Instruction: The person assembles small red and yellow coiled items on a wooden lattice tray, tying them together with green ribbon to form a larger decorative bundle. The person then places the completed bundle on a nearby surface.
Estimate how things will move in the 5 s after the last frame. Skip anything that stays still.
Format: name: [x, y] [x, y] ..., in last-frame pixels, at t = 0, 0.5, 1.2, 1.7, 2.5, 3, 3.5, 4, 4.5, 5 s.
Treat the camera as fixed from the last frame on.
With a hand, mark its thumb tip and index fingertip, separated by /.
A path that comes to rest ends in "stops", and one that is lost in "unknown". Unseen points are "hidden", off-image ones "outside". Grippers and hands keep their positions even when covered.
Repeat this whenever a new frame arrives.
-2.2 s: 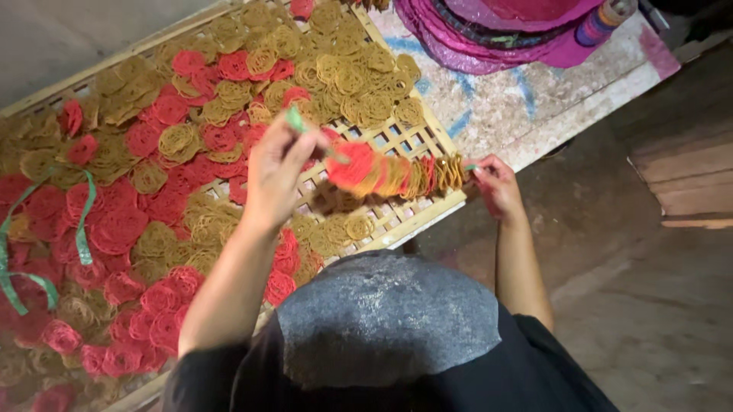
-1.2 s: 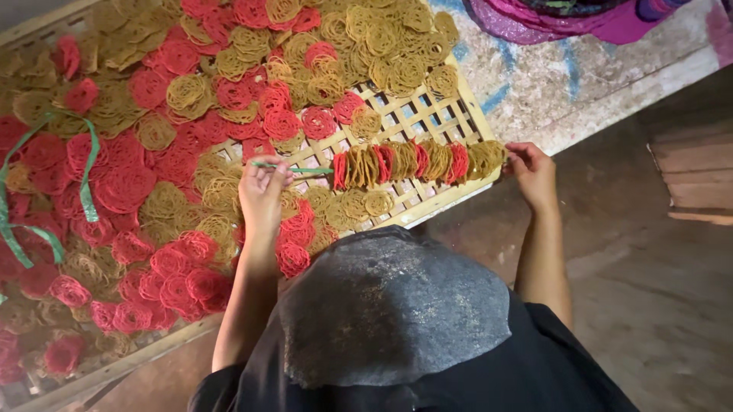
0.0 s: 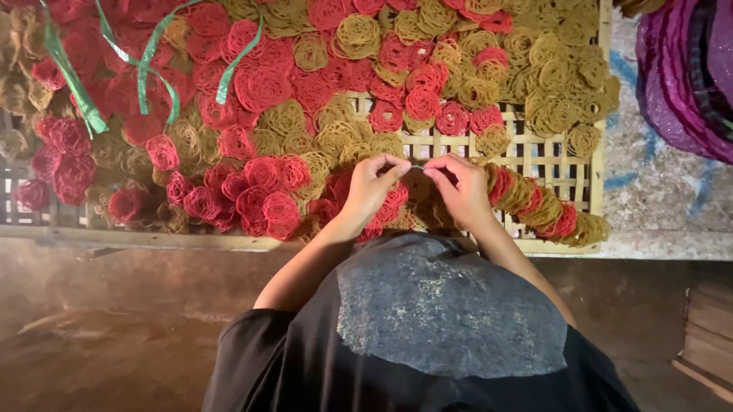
yellow coil: hidden hidden hidden hidden hidden hidden hidden hidden [391, 151] [405, 162]
left hand: [405, 166]/[407, 167] [415, 161]/[419, 159] [423, 177]/[419, 162] [403, 173]/[403, 168] [408, 162]/[406, 154] [410, 166]/[415, 160] [420, 163]/[423, 156] [416, 155]/[420, 149] [377, 155]/[381, 146] [397, 163]/[396, 152]
right hand: [428, 171]/[429, 167] [432, 166]/[431, 163] [429, 171]/[426, 169] [429, 176]/[427, 171] [424, 169]/[426, 163] [423, 167]/[427, 152] [457, 174]/[451, 155] [427, 162]/[427, 157] [424, 166]/[426, 163] [417, 164]/[419, 162]

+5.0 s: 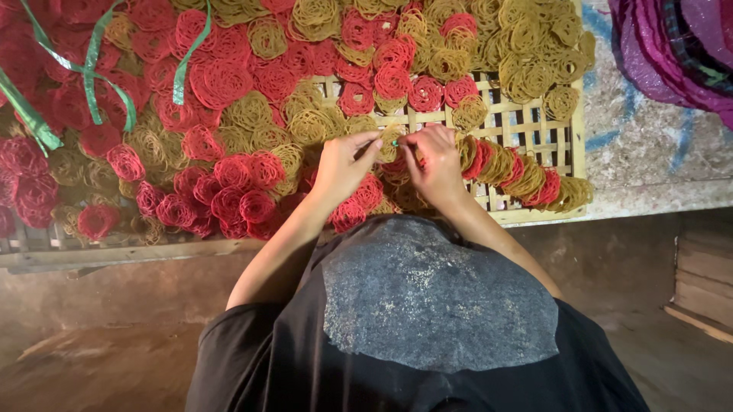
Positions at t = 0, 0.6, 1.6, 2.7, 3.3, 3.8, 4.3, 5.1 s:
string of red and yellow coils on green ribbon: [481, 160] [482, 160] [486, 162] [492, 163] [493, 167] stops
yellow coil: [388, 143] [392, 144] [406, 140] [404, 148] [407, 168] stops
left hand: [379, 144]/[378, 134] [387, 148]/[386, 139] [401, 154]/[401, 134] [394, 149]/[400, 143] [399, 171]/[399, 167] [395, 167]/[393, 159] [403, 171]/[403, 163] [402, 170]/[399, 163]
right hand: [401, 144]/[402, 142] [398, 152]/[402, 145] [412, 148]/[417, 144] [412, 148]/[412, 146] [416, 169]/[417, 148] [419, 168]/[423, 166] stops

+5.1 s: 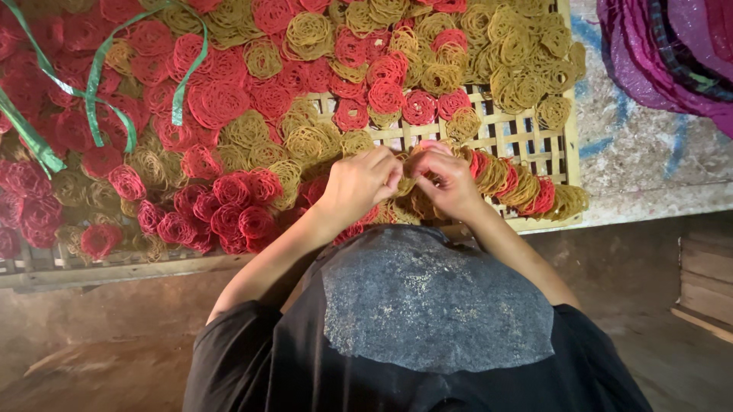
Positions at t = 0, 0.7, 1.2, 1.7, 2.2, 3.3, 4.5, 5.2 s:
string of red and yellow coils on green ribbon: [486, 174] [497, 179] [501, 186] [477, 171] [489, 172] [474, 167] [469, 169] [467, 170]
yellow coil: [403, 176] [416, 162] hidden hidden hidden hidden hidden hidden
yellow coil: hidden hidden [420, 95] [396, 127] [409, 144] hidden hidden hidden
yellow coil: hidden hidden hidden hidden hidden [363, 140] [385, 155] hidden
left hand: [395, 178]/[392, 172] [385, 119]/[385, 91] [412, 106]/[413, 100] [387, 149]/[390, 131] [402, 146]/[406, 136] [349, 144]/[351, 133] [378, 160]/[386, 149] [385, 151]/[388, 143]
right hand: [410, 175]/[415, 177] [431, 160]/[431, 153] [439, 149]/[440, 147] [400, 145]/[404, 139] [415, 145]/[419, 128] [406, 151]/[406, 148] [392, 160]/[389, 138] [398, 150]/[400, 145]

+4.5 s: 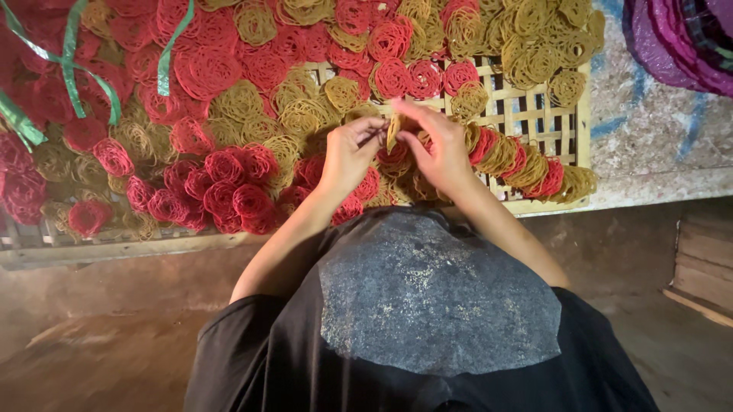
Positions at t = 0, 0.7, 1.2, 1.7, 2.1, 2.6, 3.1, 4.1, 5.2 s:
yellow coil: hidden hidden [364, 131] [383, 123] [390, 119] [398, 121] [393, 126] hidden hidden
left hand: [384, 135]/[393, 124] [393, 126]/[396, 117] [363, 140]/[353, 128] [370, 122]/[383, 108] [381, 128]/[387, 103] [381, 137]/[393, 111] [381, 135]/[386, 128] [395, 149]/[399, 136] [401, 142]/[398, 136]
right hand: [400, 136]/[398, 112] [407, 125]/[409, 120] [411, 131]/[411, 128] [394, 136]/[395, 134] [396, 135]/[401, 134] [399, 135]/[407, 134] [402, 134]/[406, 132] [413, 149]/[409, 141] [412, 141]/[412, 143]

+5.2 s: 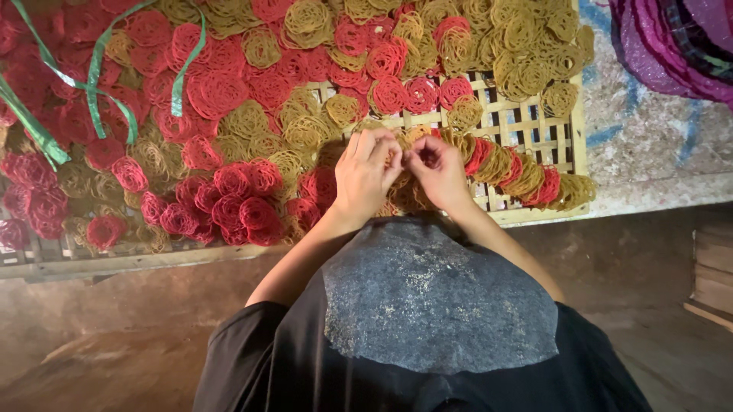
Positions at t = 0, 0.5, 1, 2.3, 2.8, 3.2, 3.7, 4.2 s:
left hand: [399, 156]/[396, 150] [398, 159]/[396, 150] [399, 159]/[393, 153] [396, 152]/[392, 146] [395, 136]/[388, 131] [386, 187]/[395, 167] [359, 135]/[360, 131] [375, 148]/[374, 145]
right hand: [410, 155]/[410, 157] [413, 153]/[412, 155] [408, 157]/[409, 152] [410, 149]/[418, 145] [402, 145]/[407, 123] [430, 133]/[427, 130] [409, 154]/[410, 150] [391, 149]/[396, 145]

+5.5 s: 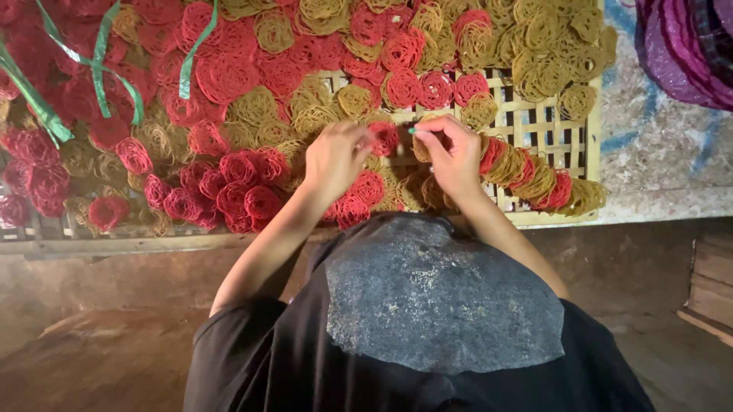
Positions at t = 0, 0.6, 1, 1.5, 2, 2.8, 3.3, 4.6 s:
yellow coil: hidden [380, 129] [391, 128] [394, 134] [422, 142] [418, 141] hidden hidden
yellow coil: hidden hidden hidden hidden hidden hidden [392, 119] [418, 145]
left hand: [371, 151]/[367, 143] [367, 136]/[368, 130] [386, 142]/[382, 139] [381, 142]/[391, 138] [404, 140]/[408, 134] [407, 197]/[402, 182] [384, 133]/[377, 117] [415, 126]/[407, 115]
right hand: [421, 133]/[419, 129] [401, 147]/[396, 138] [401, 147]/[402, 138] [402, 151]/[401, 146] [446, 140]/[446, 110] [430, 136]/[427, 133] [406, 139]/[403, 133] [417, 126]/[415, 117]

